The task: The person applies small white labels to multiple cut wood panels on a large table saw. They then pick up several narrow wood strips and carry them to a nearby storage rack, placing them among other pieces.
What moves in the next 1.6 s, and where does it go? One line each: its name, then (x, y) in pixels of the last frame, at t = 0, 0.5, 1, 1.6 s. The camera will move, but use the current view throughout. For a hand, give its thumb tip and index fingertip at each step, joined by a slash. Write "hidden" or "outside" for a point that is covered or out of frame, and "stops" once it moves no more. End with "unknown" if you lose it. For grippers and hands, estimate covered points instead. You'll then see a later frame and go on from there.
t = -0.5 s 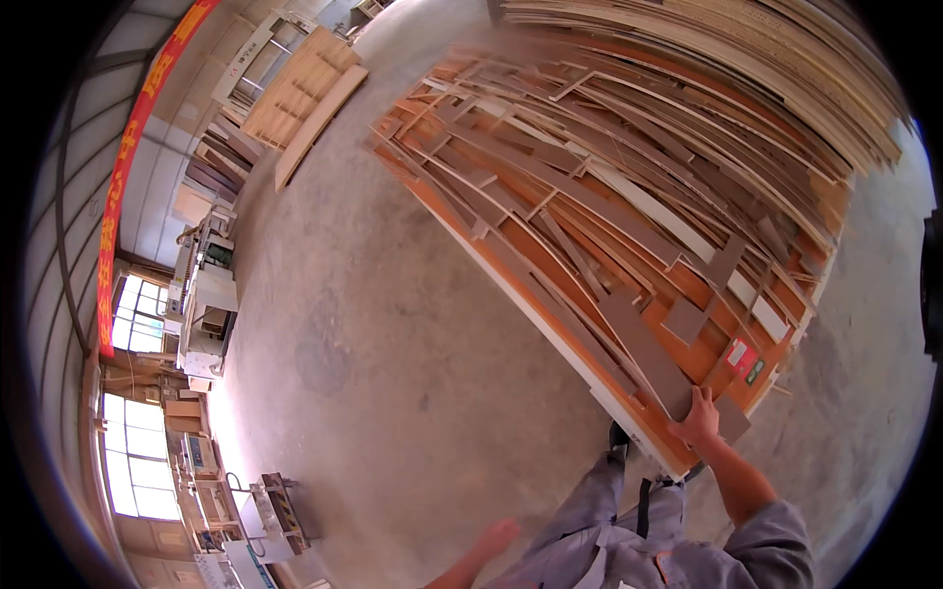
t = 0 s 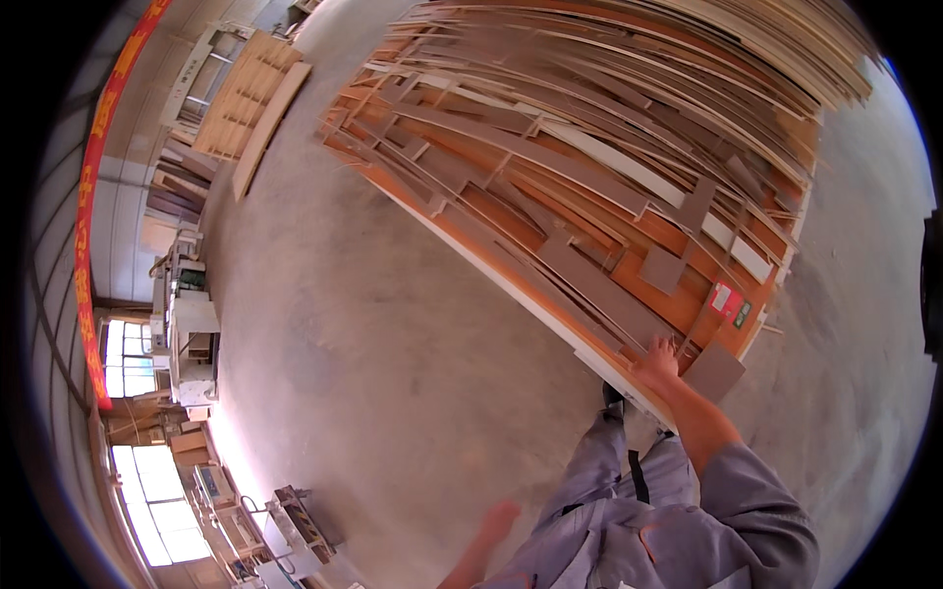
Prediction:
brown wood strip: (607, 296) (569, 277) hidden hidden
left hand: (517, 510)/(515, 508) (557, 426)/(558, 423) (700, 453)/(697, 445) (808, 519)/(799, 515)
right hand: (637, 366)/(660, 333) (677, 474)/(689, 466) (689, 527)/(695, 521) (728, 574)/(721, 575)

